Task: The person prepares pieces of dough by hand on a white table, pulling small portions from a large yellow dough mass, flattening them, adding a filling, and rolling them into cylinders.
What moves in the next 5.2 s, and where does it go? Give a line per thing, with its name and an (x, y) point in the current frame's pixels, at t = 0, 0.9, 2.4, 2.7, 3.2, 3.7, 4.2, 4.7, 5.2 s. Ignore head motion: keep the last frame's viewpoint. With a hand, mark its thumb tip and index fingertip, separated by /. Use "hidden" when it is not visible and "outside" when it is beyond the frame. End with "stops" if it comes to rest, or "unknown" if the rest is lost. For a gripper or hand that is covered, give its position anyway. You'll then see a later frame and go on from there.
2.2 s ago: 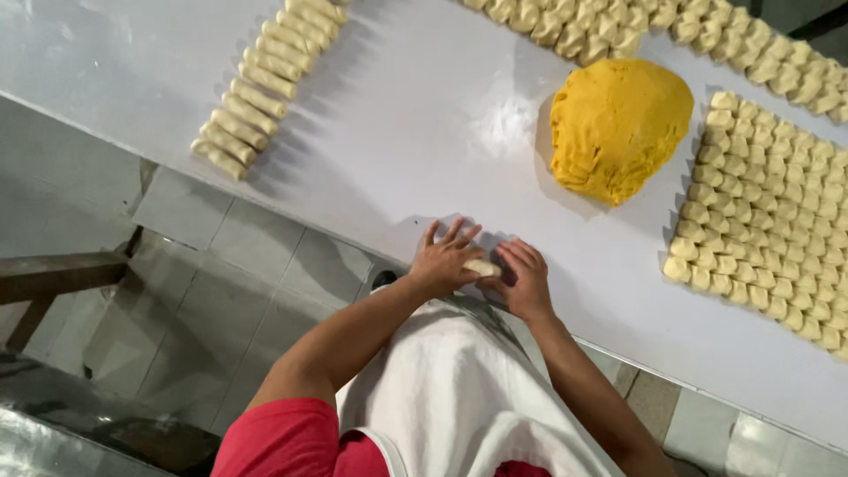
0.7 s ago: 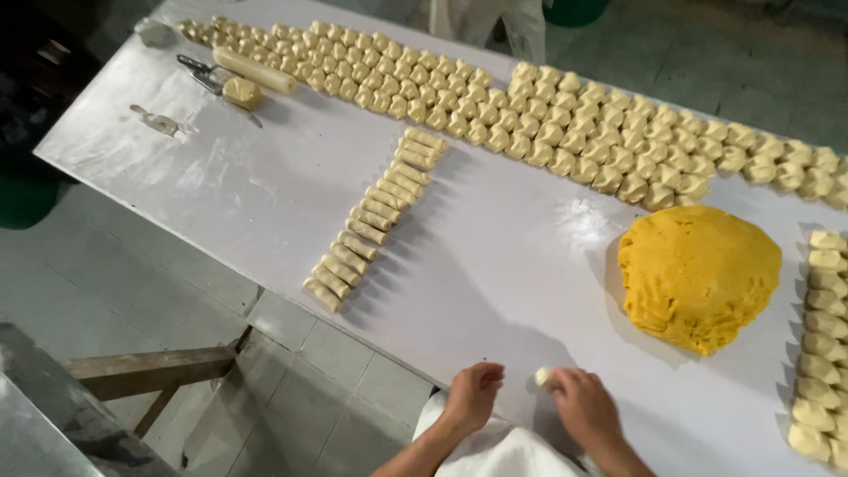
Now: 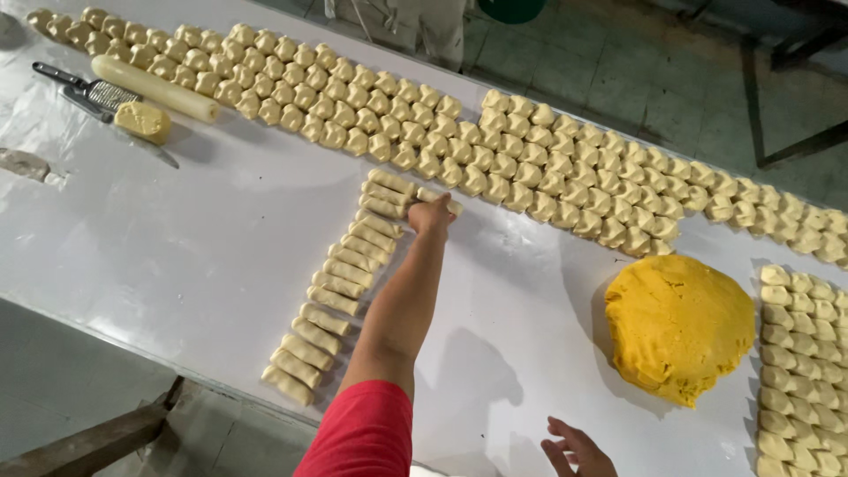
pale filled dough roll: (440, 200) (413, 211) stops
pale dough piece: (774, 469) (774, 469) outside outside (527, 473) (525, 472) (525, 472) (525, 472) (529, 458)
small yellow filling portion: hidden hidden hidden hidden hidden hidden (679, 391) (535, 445) (536, 454)
left hand: (448, 190)/(442, 199) (409, 422)/(406, 424) outside outside outside outside outside/(477, 466) outside/(501, 467) (510, 466)/(527, 430)
right hand: (546, 441)/(552, 418) (736, 400)/(729, 391) (486, 421)/(492, 387) (506, 453)/(504, 433) outside (668, 372)/(700, 355) (673, 391)/(672, 383) (536, 455)/(538, 438) outside/(539, 466)

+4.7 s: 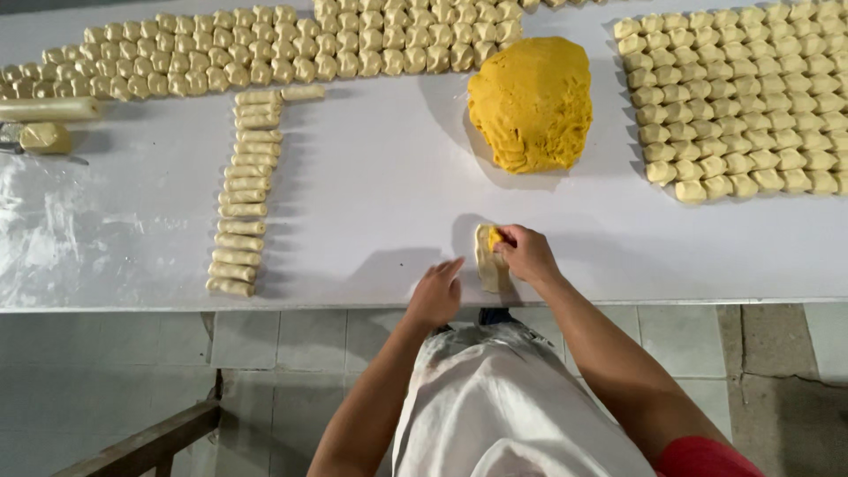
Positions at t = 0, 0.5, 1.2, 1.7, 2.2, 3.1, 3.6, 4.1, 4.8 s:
pale dough piece: (489, 258) (489, 247) (487, 249) (492, 261) (494, 259) (500, 268) (473, 233) (473, 235) (389, 183)
small yellow filling portion: (494, 238) (491, 241) (487, 236) (490, 258) hidden hidden hidden hidden hidden
left hand: (457, 281)/(463, 259) (477, 261)/(484, 230) (492, 275)/(483, 243) (483, 245)/(477, 236) (489, 262)/(485, 246) (495, 280)/(489, 252) (437, 316)/(413, 295) (414, 319)/(402, 304) (399, 186)/(401, 183)
right hand: (496, 244)/(497, 233) (488, 268)/(494, 245) (496, 275)/(497, 246) (499, 246)/(496, 232) (500, 267)/(504, 245) (506, 277)/(507, 255) (445, 244)/(451, 199) (444, 263)/(451, 219) (429, 200)/(427, 175)

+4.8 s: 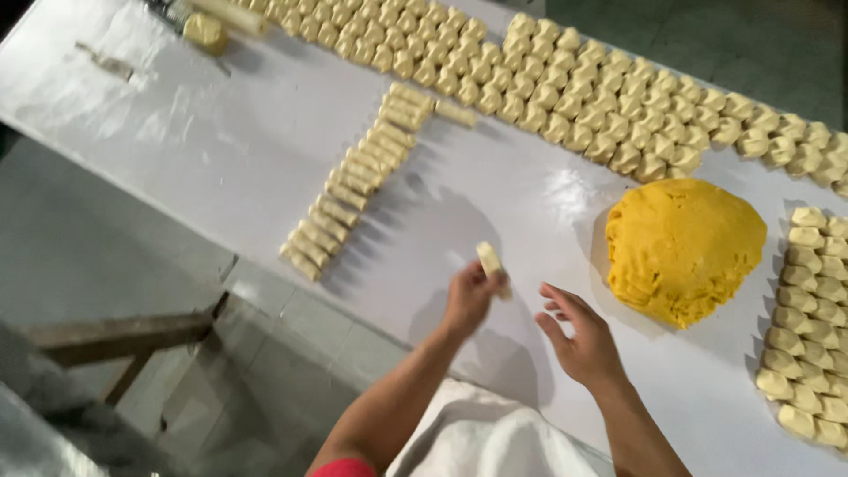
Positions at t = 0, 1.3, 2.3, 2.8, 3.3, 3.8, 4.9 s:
pale dough piece: (493, 268) (430, 122) stops
pale dough piece: (774, 384) (747, 397) (596, 366) (525, 352) (542, 356) stops
left hand: (499, 272)/(500, 267) (521, 307)/(504, 273) (518, 414)/(531, 376) (534, 414)/(540, 381) (520, 422)/(531, 394) (484, 404)/(486, 385) (526, 372)/(543, 341)
right hand: (538, 320)/(544, 291) (741, 409)/(750, 387) (517, 331)/(535, 307) (510, 330)/(513, 303) (534, 419)/(537, 396) (654, 277)/(696, 269) (526, 393)/(539, 370)

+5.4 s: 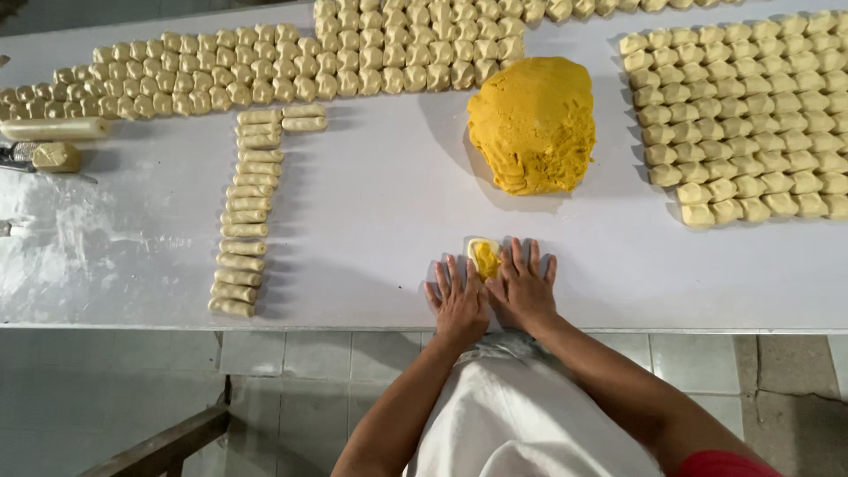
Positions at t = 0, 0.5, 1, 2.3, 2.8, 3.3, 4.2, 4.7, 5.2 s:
pale dough piece: (484, 269) (487, 286) (488, 280) (478, 294) hidden hidden (312, 117) (286, 125) (286, 125)
pale dough piece: (664, 175) (664, 175) (664, 175) (664, 175) (664, 175) (664, 175) (664, 175) (664, 175) (624, 169)
small yellow filling portion: (485, 260) (486, 278) (488, 285) hidden hidden hidden hidden hidden hidden
left hand: (484, 291)/(467, 262) (474, 274)/(469, 252) (484, 279)/(478, 254) (483, 309)/(468, 268) (419, 342)/(390, 321) (427, 333)/(411, 316) (345, 123)/(343, 133) (399, 249)/(402, 246) (436, 268)/(437, 264)
right hand: (491, 283)/(506, 252) (492, 270)/(494, 245) (492, 283)/(493, 260) (506, 302)/(499, 277) (409, 213)/(422, 171) (417, 249)/(431, 206) (483, 265)/(488, 243) (628, 173)/(628, 164) (621, 178)/(617, 173)

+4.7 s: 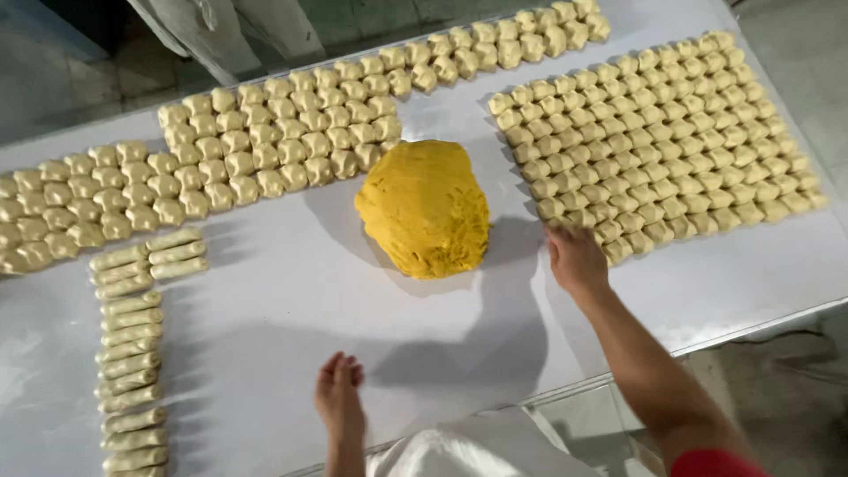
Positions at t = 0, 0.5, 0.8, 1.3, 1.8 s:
pale dough piece: (555, 227) (544, 241) (442, 358) (420, 375) (413, 363)
left hand: (340, 361)/(343, 355) (388, 383)/(387, 375) (406, 400)/(406, 386) (450, 413)/(437, 373) (436, 392)/(430, 381)
right hand: (549, 245)/(546, 235) (544, 251)/(539, 244) (443, 353)/(449, 339) (381, 360)/(377, 320) (399, 345)/(392, 326)

